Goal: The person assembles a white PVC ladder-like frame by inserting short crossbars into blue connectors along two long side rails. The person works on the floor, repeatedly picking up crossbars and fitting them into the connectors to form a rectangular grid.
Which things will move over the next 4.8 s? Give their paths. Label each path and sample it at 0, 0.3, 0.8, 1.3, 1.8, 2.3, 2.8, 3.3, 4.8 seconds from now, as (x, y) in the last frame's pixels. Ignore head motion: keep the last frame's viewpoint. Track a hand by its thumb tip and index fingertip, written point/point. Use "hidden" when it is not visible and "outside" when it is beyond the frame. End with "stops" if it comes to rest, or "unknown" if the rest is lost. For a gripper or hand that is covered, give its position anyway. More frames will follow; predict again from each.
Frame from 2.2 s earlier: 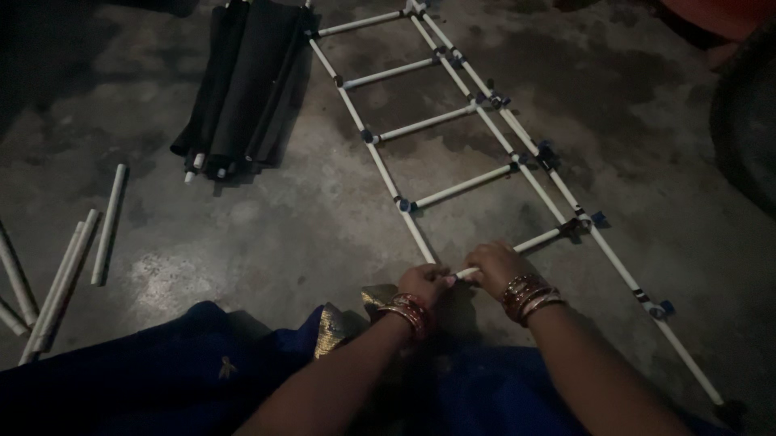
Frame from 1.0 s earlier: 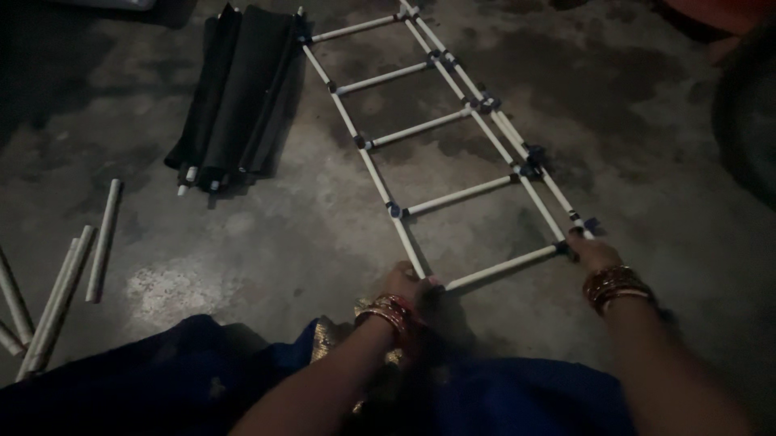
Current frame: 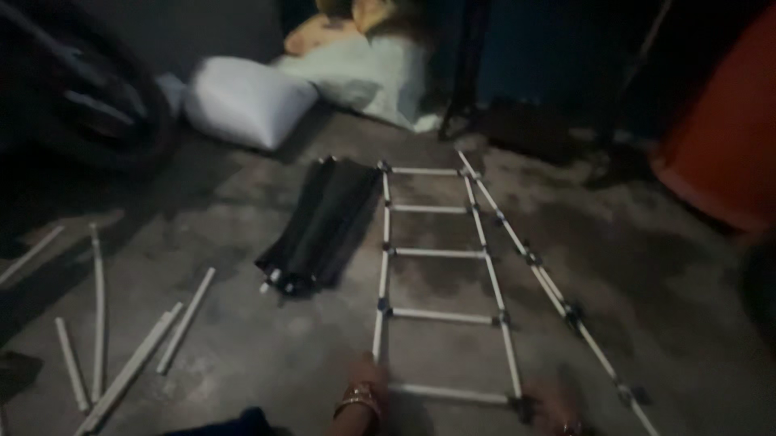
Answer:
white PVC ladder frame: (436, 254) (436, 251) (436, 251) (436, 251) (436, 251) (440, 251) (445, 254) (451, 167) (433, 181)
left hand: (387, 373)/(376, 366) (359, 363)/(354, 345) (356, 251)/(351, 242) (332, 255)/(335, 249) (383, 259)/(379, 250) (403, 237)/(390, 236) (386, 228)/(387, 230) (373, 161)/(373, 157) (352, 186)/(355, 176)
right hand: (521, 371)/(518, 385) (515, 342)/(517, 345) (532, 273)/(533, 274) (497, 272)/(508, 264) (492, 279)/(502, 273) (476, 252)/(487, 254) (500, 244)/(500, 253) (524, 185)/(524, 185) (507, 217)/(509, 198)

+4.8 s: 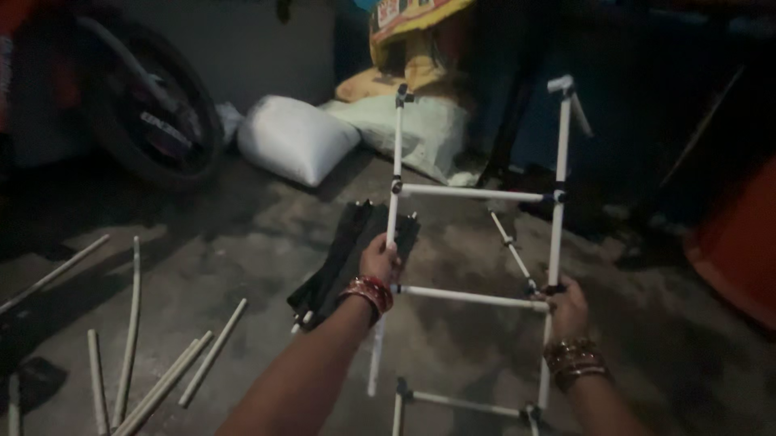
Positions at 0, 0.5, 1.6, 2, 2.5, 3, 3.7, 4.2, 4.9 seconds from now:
white PVC ladder frame: (475, 248) (477, 242) (475, 267) (471, 266) (471, 254) (483, 264) stops
left hand: (395, 243)/(398, 233) (393, 248)/(397, 236) (385, 282)/(390, 271) (384, 288)/(386, 278) (382, 289)/(395, 283) (384, 299)/(389, 281) (406, 250)/(391, 235) (403, 249)/(396, 242) (403, 247)/(396, 240)
right hand: (549, 294)/(551, 274) (523, 296)/(524, 292) (517, 310)/(522, 310) (528, 304)/(549, 295) (434, 264)/(426, 249) (435, 262)/(433, 252) (429, 268)/(429, 258) (434, 264)/(431, 251) (441, 266)/(433, 250)

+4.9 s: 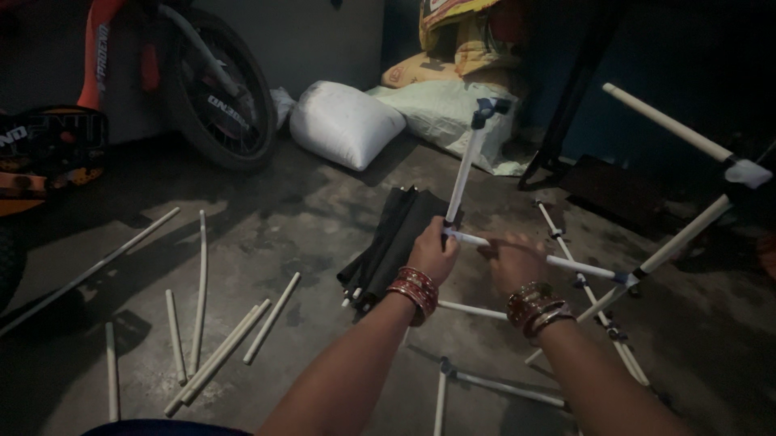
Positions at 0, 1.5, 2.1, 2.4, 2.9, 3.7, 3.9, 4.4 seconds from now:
white PVC ladder frame: (536, 258) (531, 257) (523, 253) (519, 249) (520, 258) stops
left hand: (453, 236)/(446, 229) (459, 233)/(451, 225) (451, 225)/(446, 218) (449, 226)/(442, 218) (475, 168)/(452, 139) (481, 120)/(485, 111) stops
right hand: (491, 258)/(483, 240) (501, 244)/(515, 221) (608, 250)/(592, 268) (607, 253)/(605, 258) (638, 195)/(642, 201) (652, 161)/(645, 159) (639, 159)/(641, 171) (650, 168)/(645, 171)

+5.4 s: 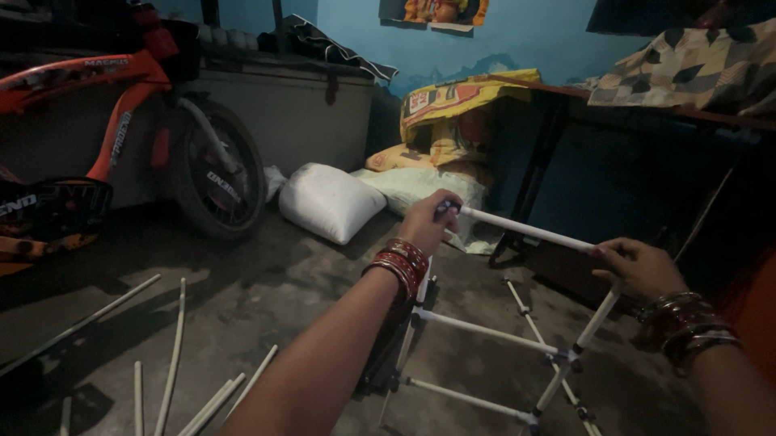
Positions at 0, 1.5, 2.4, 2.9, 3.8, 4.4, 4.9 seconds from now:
white PVC ladder frame: (491, 334) (502, 323) (509, 322) stops
left hand: (455, 211)/(461, 203) (440, 236)/(438, 236) (448, 251)/(444, 240) (435, 293)/(428, 287) (432, 289)/(430, 288) (431, 288)/(429, 286) (434, 296)/(435, 297)
right hand: (595, 251)/(595, 255) (609, 273)/(602, 273) (615, 277)/(611, 277) (587, 320)/(590, 316) stops

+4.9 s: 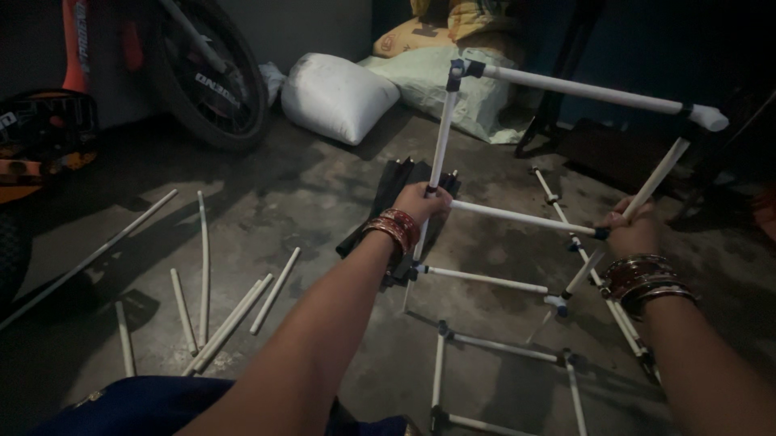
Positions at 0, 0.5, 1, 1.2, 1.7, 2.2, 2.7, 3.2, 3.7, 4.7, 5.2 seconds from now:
white PVC ladder frame: (524, 219) (523, 221) (525, 223) (524, 221) (525, 222) (525, 222) (531, 216) (528, 210) (519, 205) (513, 207) (512, 208)
left hand: (446, 201)/(447, 202) (448, 199)/(444, 200) (451, 201)/(449, 203) (447, 200)/(448, 202) (451, 200)/(451, 201) (458, 200)/(453, 199) (429, 258)/(417, 249) (497, 283)/(511, 270) (503, 281)/(517, 275) (496, 284)/(512, 279) (499, 279)/(514, 274)
right hand: (613, 216)/(619, 210) (613, 215)/(617, 210) (620, 218)/(624, 211) (602, 226)/(606, 226) (608, 227)/(613, 225) (603, 221)/(605, 222) (558, 303)/(564, 297) (562, 302)/(568, 294) (557, 298)/(566, 291) (559, 296)/(562, 288) (556, 290)/(558, 281)

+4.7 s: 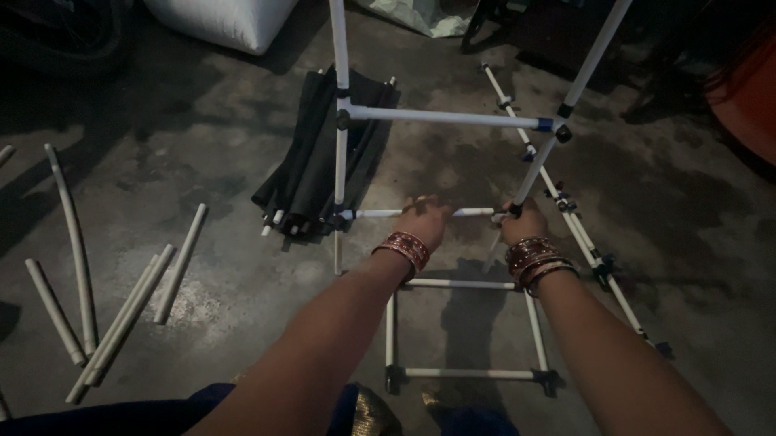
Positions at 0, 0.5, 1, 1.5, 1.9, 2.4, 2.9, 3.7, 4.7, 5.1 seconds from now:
white PVC ladder frame: (451, 121) (450, 123) (449, 116) (444, 118) (451, 115) (466, 107) (497, 88) (466, 125) (463, 197) (471, 201)
left hand: (436, 217)/(453, 208) (438, 211)/(456, 202) (440, 210)/(451, 205) (427, 208)/(440, 196) (312, 187)/(300, 180) (360, 189)/(359, 190) (381, 181)/(375, 172) (382, 170)/(378, 168) (402, 175)/(401, 175) (408, 174)/(407, 182)
right hand: (504, 219)/(507, 210) (502, 212)/(503, 202) (505, 203)/(504, 200) (495, 209)/(495, 205) (504, 205)/(499, 204) (512, 209)/(512, 205) (543, 203)/(544, 202) (521, 194)/(536, 178) (513, 199)/(521, 193) (530, 206)/(530, 205)

